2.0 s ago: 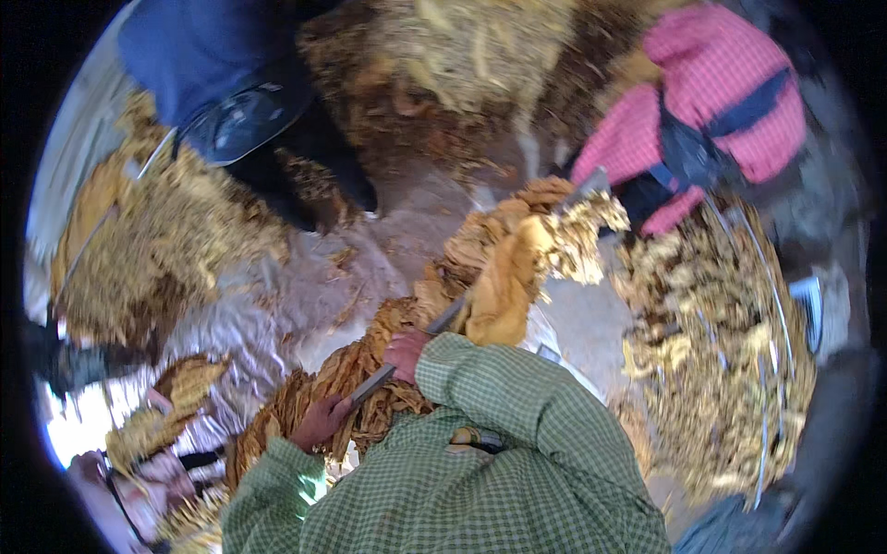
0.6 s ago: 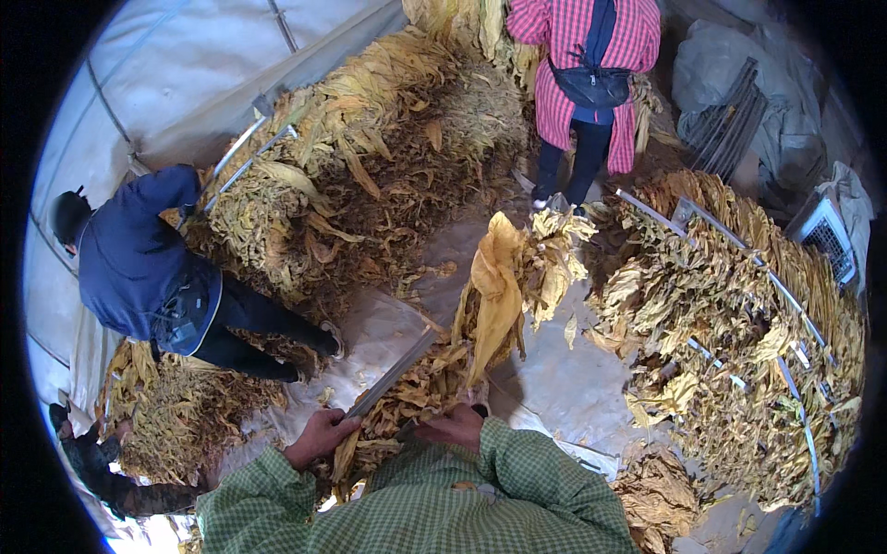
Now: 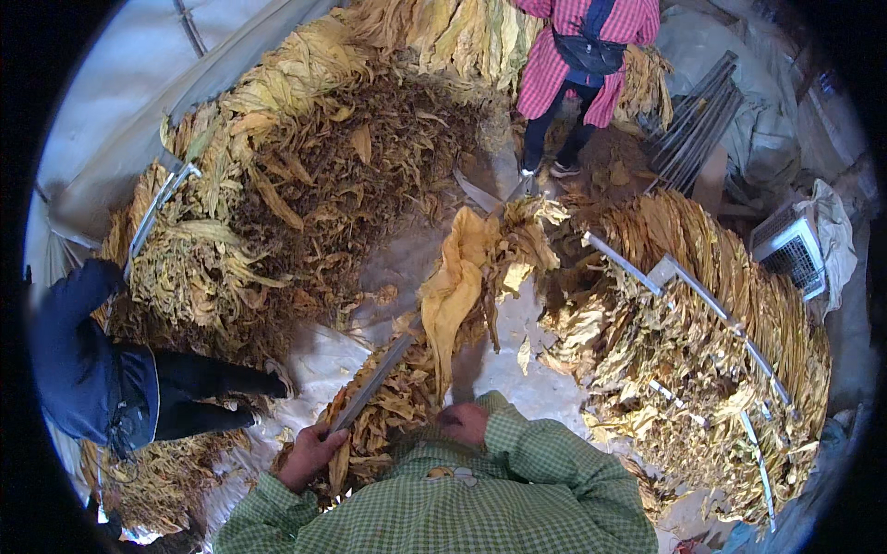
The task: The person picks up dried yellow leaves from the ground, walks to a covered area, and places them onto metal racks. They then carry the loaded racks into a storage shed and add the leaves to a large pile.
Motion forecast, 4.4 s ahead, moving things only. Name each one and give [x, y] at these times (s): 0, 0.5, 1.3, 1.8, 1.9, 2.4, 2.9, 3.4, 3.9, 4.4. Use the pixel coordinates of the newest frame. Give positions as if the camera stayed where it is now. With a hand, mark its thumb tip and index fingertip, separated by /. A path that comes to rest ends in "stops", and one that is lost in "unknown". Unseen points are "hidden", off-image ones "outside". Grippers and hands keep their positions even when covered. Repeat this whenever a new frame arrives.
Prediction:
metal rack of dried yellow leaves: [363, 413] [403, 299] [430, 159] [438, 140] [431, 140] [442, 87] outside outside [331, 33] [377, 8]
left hand: [343, 435]/[341, 442] [387, 321]/[374, 330] [422, 172]/[410, 182] [454, 123]/[441, 132] [458, 118]/[444, 127] [472, 71]/[460, 77] outside outside [351, 40]/[347, 36] [352, 36]/[349, 30]
right hand: [439, 431]/[439, 420] [486, 225]/[481, 221] [467, 134]/[454, 127] [512, 113]/[503, 109] [517, 106]/[510, 104] [532, 56]/[523, 54] outside outside [411, 18]/[404, 14] [409, 8]/[403, 5]

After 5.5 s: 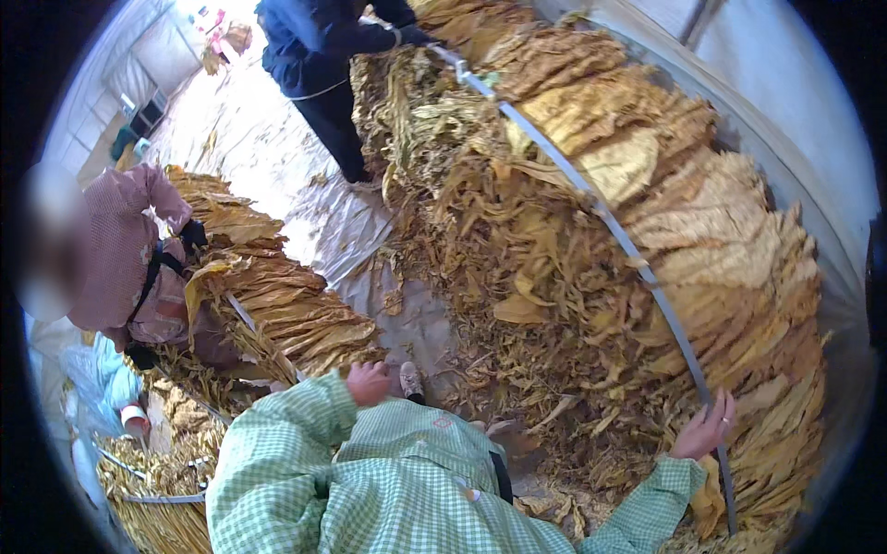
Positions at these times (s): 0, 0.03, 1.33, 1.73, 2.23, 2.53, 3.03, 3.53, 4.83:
left hand: [395, 392]/[400, 380] [380, 394]/[384, 382] [322, 287]/[320, 282] [290, 231]/[287, 228] [286, 244]/[284, 248] [254, 207]/[251, 211] [240, 193]/[241, 199] [222, 179]/[224, 184] [215, 141]/[216, 143]
right hand: [704, 404]/[721, 388] [699, 384]/[715, 366] [594, 139]/[602, 123] [362, 161]/[352, 159] [304, 153]/[300, 156] [313, 140]/[310, 144] [277, 138]/[277, 140] [263, 116]/[264, 117] [256, 96]/[256, 97]

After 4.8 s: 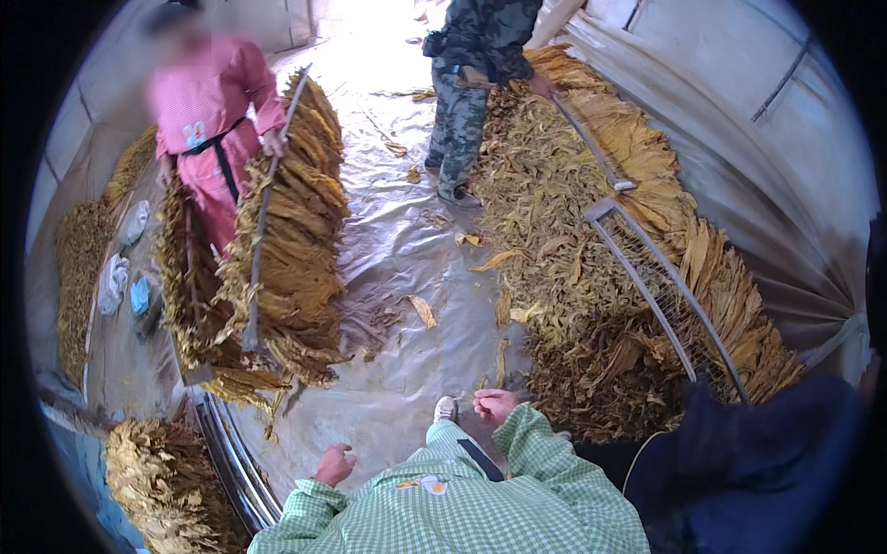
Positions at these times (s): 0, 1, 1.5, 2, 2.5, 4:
left hand: [354, 464]/[349, 453] [347, 270]/[341, 256] [340, 232]/[335, 234] [336, 179]/[333, 185] [311, 130]/[308, 133] [326, 65]/[328, 65]
right hand: [479, 402]/[473, 396] [463, 266]/[459, 265] [459, 201]/[457, 204] [431, 140]/[428, 143] [403, 117]/[403, 120] [375, 69]/[377, 72]

